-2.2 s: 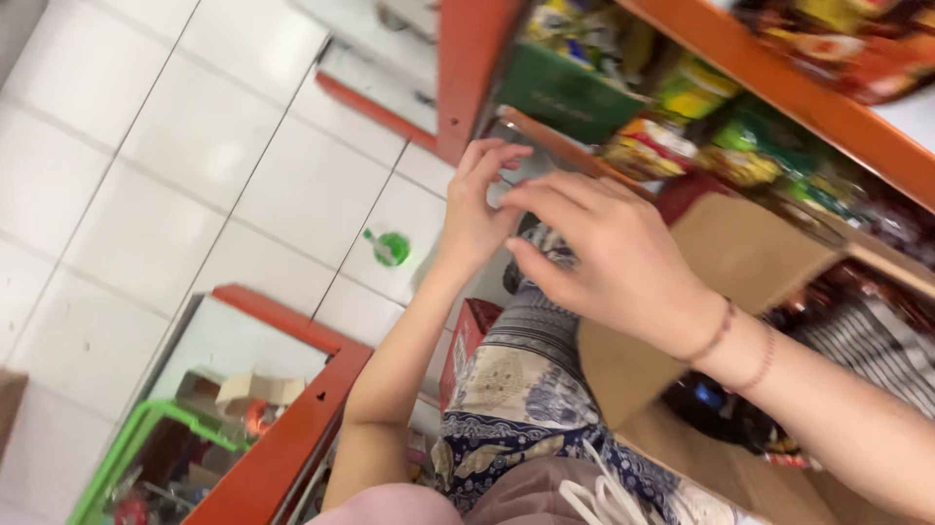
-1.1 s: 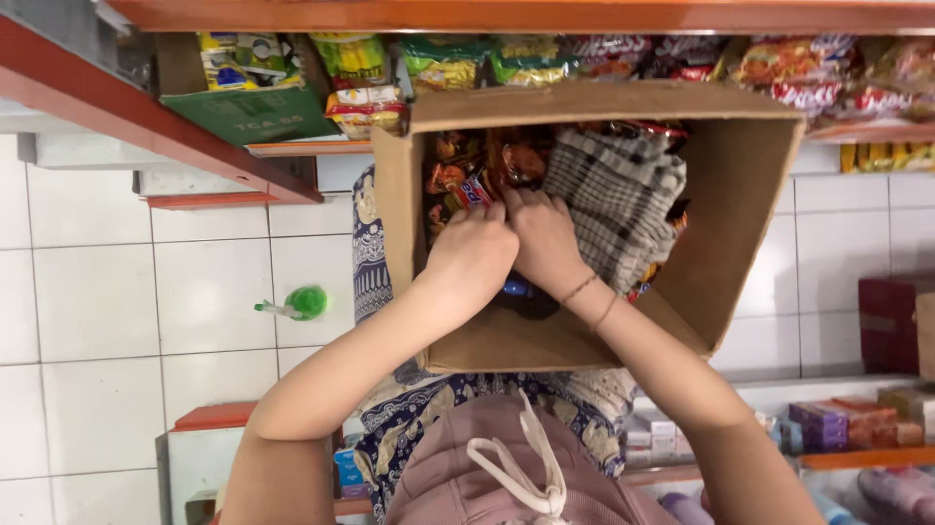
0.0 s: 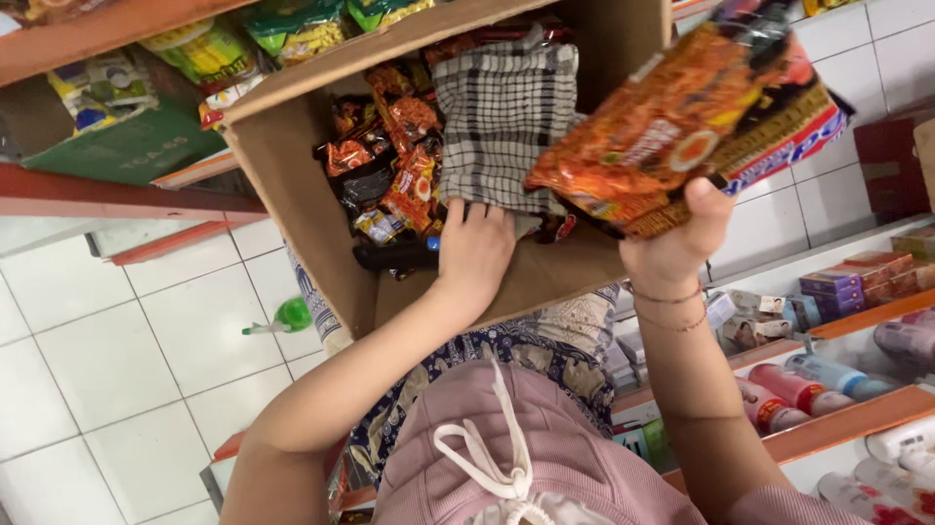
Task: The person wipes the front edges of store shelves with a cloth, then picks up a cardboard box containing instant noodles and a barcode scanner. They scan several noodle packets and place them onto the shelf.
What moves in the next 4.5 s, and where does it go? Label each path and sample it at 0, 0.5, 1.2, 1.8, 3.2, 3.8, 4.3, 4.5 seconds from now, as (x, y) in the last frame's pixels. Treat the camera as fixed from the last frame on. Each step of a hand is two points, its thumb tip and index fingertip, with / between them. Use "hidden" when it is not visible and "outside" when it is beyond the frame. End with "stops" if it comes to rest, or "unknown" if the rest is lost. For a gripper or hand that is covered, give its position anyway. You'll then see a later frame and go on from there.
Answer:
black and orange Sedaap noodle packet: (694, 124) (683, 181) (681, 211) (573, 178) (695, 152) (642, 201) (629, 164) (646, 149)
olive green cloth: (523, 223) (508, 217) (614, 172) (442, 169) (354, 186) stops
black and white checkered cloth: (507, 124) (507, 124) (507, 124) (507, 124) (507, 124) (568, 183) (588, 253) (505, 248)
left hand: (500, 228)/(498, 219) (496, 208)/(501, 205) (628, 274)/(654, 197) (368, 196)/(436, 149) (500, 183)/(433, 101) (559, 265)/(522, 136) (585, 336)/(598, 259) (502, 314)/(489, 234)
right hand: (695, 191)/(699, 130) (782, 206)/(716, 119) (667, 217)/(587, 126) (652, 164)/(586, 115) (792, 168)/(719, 80) (674, 243)/(659, 153) (700, 194)/(614, 109) (739, 168)/(651, 90)

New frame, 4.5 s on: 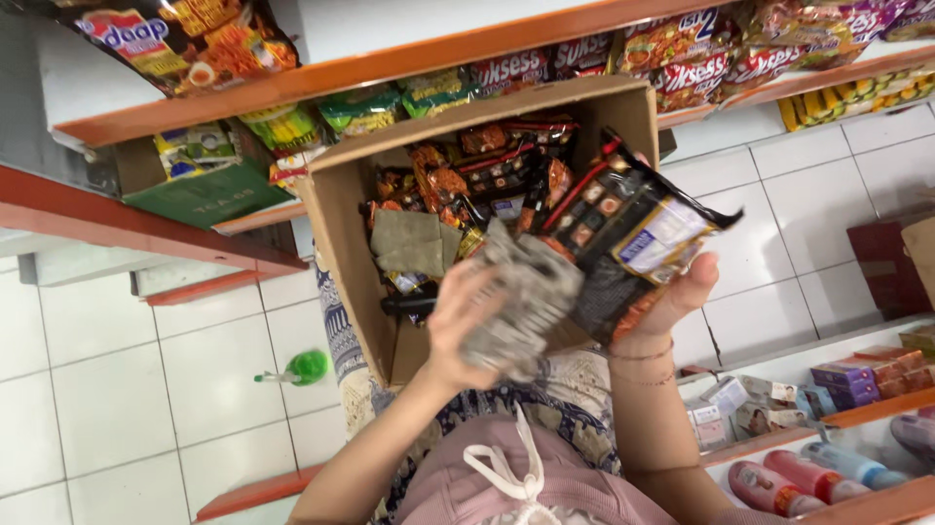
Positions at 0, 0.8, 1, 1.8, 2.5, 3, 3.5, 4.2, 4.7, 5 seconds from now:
black and orange Sedaap noodle packet: (636, 233) (584, 226) (582, 276) (572, 264) (562, 274) (620, 256) (631, 256) (621, 247) (623, 234) (608, 261)
black and white checkered cloth: (522, 302) (520, 263) (527, 220) (497, 198) stops
black barcode scanner: (413, 305) (413, 305) (413, 305) (413, 305) (465, 295) (479, 292) (482, 297) (514, 307) (479, 278) (479, 293)
left hand: (517, 362)/(510, 294) (580, 346)/(551, 260) (549, 259)/(515, 199) (567, 282)/(556, 223) (484, 248)/(482, 250) (465, 299)/(455, 284) (471, 314)/(464, 288) (500, 398)/(521, 330) (494, 338)/(459, 277) (473, 329)/(463, 289)
right hand: (708, 250)/(638, 191) (597, 290)/(541, 246) (612, 287)/(558, 251) (554, 330)/(580, 236) (623, 282)/(605, 253) (678, 262)/(665, 241) (683, 266)/(675, 250) (645, 282)/(641, 251) (648, 270)/(667, 242) (600, 281)/(637, 246)

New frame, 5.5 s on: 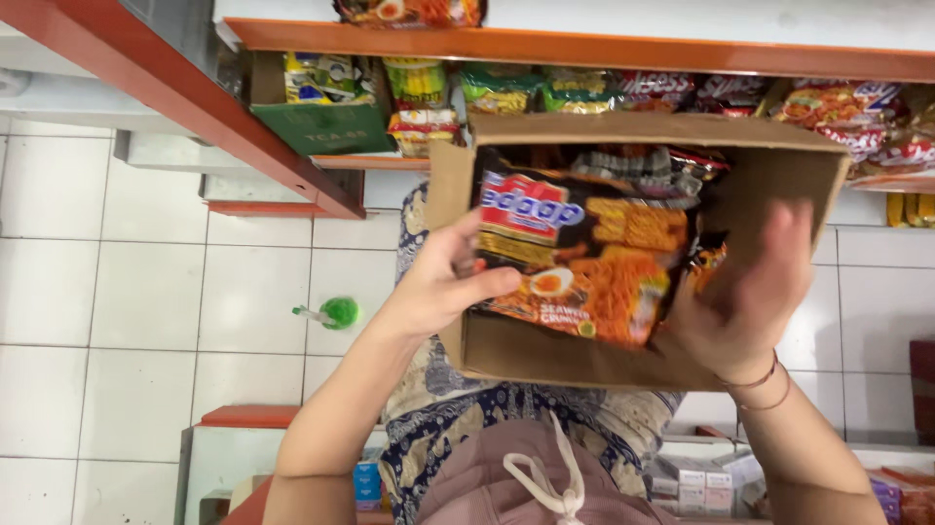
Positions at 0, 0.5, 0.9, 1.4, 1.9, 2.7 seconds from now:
black and orange Sedaap noodle packet: (581, 251) (545, 176) (529, 114) (506, 78) (507, 93) (526, 78)
black and orange Sedaap noodle packet: (409, 10) (409, 10) outside outside (445, 27) (464, 11)
left hand: (515, 282)/(523, 220) (375, 85)/(326, 23) (380, 8)/outside (372, 51)/outside outside outside/(246, 3)
right hand: (674, 292)/(714, 247) (572, 216)/(575, 174) (557, 145)/(558, 100) (511, 91)/(526, 25) (528, 103)/(542, 53) (533, 84)/outside

